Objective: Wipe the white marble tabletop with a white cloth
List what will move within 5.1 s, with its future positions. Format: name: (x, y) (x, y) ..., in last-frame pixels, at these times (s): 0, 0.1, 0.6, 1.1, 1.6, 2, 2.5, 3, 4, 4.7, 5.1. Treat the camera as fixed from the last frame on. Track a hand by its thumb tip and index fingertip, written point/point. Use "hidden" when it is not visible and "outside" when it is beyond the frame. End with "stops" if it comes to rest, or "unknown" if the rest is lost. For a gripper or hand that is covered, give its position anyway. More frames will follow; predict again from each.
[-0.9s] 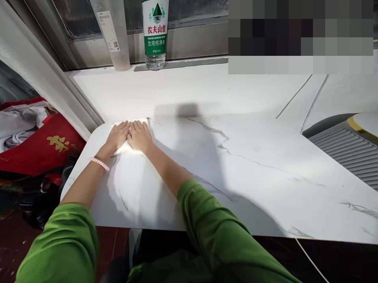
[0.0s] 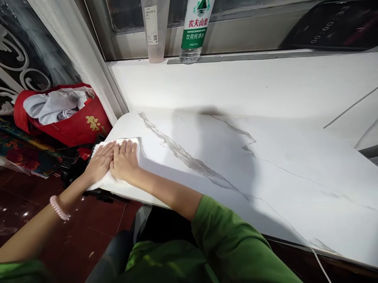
white cloth: (116, 163) (118, 154) (137, 124) (134, 161) (146, 143) (161, 125) (174, 159) (187, 156) (241, 189) (240, 129) (277, 174)
left hand: (110, 156)/(119, 146) (115, 148)/(122, 139) (138, 117)/(143, 114) (133, 156)/(136, 145) (143, 137)/(148, 131) (160, 118)/(162, 113) (176, 153)/(176, 144) (188, 148)/(191, 139) (264, 184)/(249, 163) (241, 120)/(245, 114) (299, 168)/(292, 151)
right hand: (111, 159)/(118, 144) (116, 150)/(121, 137) (139, 119)/(144, 113) (133, 161)/(136, 145) (146, 141)/(148, 130) (162, 120)/(163, 113) (176, 159)/(177, 144) (191, 154)/(191, 140) (254, 185)/(245, 163) (246, 124)/(243, 115) (297, 173)/(288, 152)

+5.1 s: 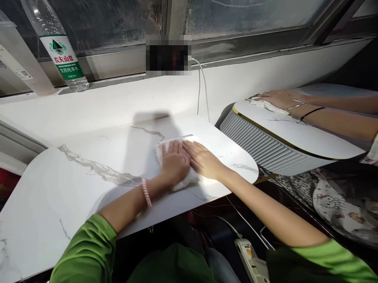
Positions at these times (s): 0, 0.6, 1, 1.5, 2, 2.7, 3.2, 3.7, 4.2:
white cloth: (180, 163) (196, 138) (184, 127) (185, 152) (176, 171) (158, 139) (162, 178) (149, 162) (140, 143)
left hand: (185, 154)/(181, 143) (201, 136)/(198, 126) (187, 120)/(184, 115) (190, 145)/(188, 135) (181, 164)/(177, 151) (160, 134)/(160, 127) (163, 172)/(162, 158) (146, 158)/(149, 146) (138, 139)/(139, 131)
right hand: (187, 158)/(179, 145) (206, 134)/(196, 128) (190, 121)/(184, 116) (194, 145)/(187, 137) (185, 163)/(177, 152) (164, 132)/(159, 129) (166, 172)/(163, 158) (151, 156)/(148, 146) (141, 138)/(141, 131)

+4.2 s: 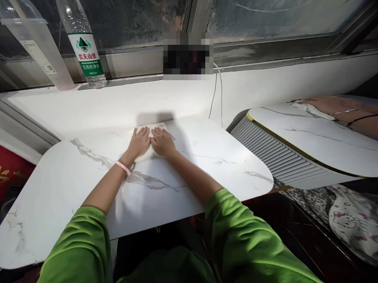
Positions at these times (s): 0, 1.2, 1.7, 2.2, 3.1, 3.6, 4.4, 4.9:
white cloth: (151, 141) (131, 140) (121, 205) (103, 158) (59, 211) (59, 182) (79, 175) (93, 185)
left hand: (149, 137)/(150, 129) (129, 136)/(131, 129) (120, 197)/(122, 178) (99, 154)/(104, 145) (54, 207)/(62, 188) (58, 176)/(64, 165) (76, 173)/(82, 161) (86, 180)/(93, 166)
right hand: (153, 137)/(152, 130) (133, 138)/(132, 130) (122, 199)/(121, 179) (102, 156)/(102, 146) (55, 212)/(60, 187) (59, 179)/(61, 164) (79, 174)/(81, 160) (90, 182)/(92, 169)

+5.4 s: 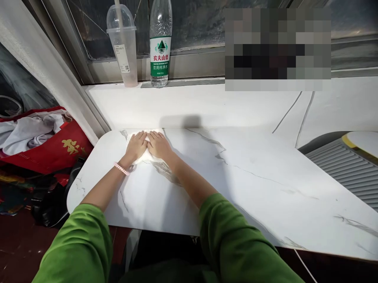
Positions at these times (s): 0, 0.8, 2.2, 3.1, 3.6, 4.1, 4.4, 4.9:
white cloth: (145, 145) (187, 162) (263, 154) (255, 200) (229, 149) (223, 155) (222, 195) (196, 160)
left hand: (144, 140)/(146, 133) (188, 155)/(190, 145) (272, 146)/(266, 136) (267, 195)/(264, 177) (232, 143)/(232, 135) (226, 148)/(225, 139) (227, 188)/(227, 172) (197, 152)/(199, 143)
right hand: (149, 142)/(148, 134) (194, 155)/(189, 146) (276, 148)/(265, 138) (271, 199)/(262, 178) (236, 144)/(232, 136) (231, 150)/(225, 140) (230, 192)/(227, 174) (202, 154)/(199, 143)

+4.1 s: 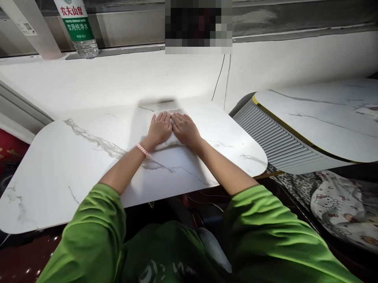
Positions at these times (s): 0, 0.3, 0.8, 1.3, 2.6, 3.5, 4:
white cloth: (169, 130) (166, 165) (147, 139) (139, 124) (113, 132) (60, 154) (72, 151)
left hand: (169, 123)/(169, 115) (167, 158)/(170, 144) (145, 132)/(148, 122) (138, 118)/(139, 111) (111, 128)/(114, 120) (57, 149)/(62, 139) (67, 147)/(72, 137)
right hand: (173, 124)/(170, 116) (170, 160)/(170, 145) (149, 133)/(147, 123) (142, 120)/(140, 112) (115, 128)/(114, 121) (58, 150)/(61, 139) (70, 147)/(71, 137)

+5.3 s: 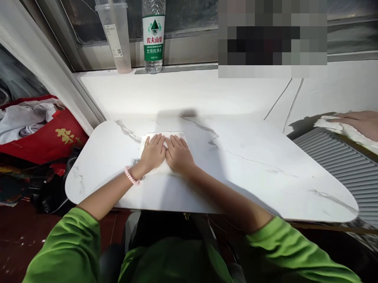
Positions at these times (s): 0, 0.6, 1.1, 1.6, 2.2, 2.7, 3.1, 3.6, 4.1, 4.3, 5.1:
white cloth: (164, 153) (180, 145) (194, 141) (278, 175) (253, 128) (253, 162) (245, 174) (226, 131) (223, 140) (221, 161) (198, 130)
left hand: (162, 146)/(165, 138) (180, 139)/(182, 132) (194, 134)/(195, 127) (285, 161)/(277, 146) (258, 121)/(256, 115) (264, 154)/(257, 142) (257, 168)/(252, 153) (229, 124)/(230, 117) (226, 134)/(226, 125) (226, 154)/(226, 143) (198, 124)/(201, 118)
right hand: (167, 149)/(166, 139) (186, 141)/(182, 133) (197, 137)/(195, 128) (293, 164)/(275, 149) (263, 124)/(254, 117) (266, 159)/(259, 144) (257, 171)/(252, 154) (230, 127)/(231, 118) (229, 136)/(230, 125) (228, 158)/(228, 143) (202, 126)/(201, 118)

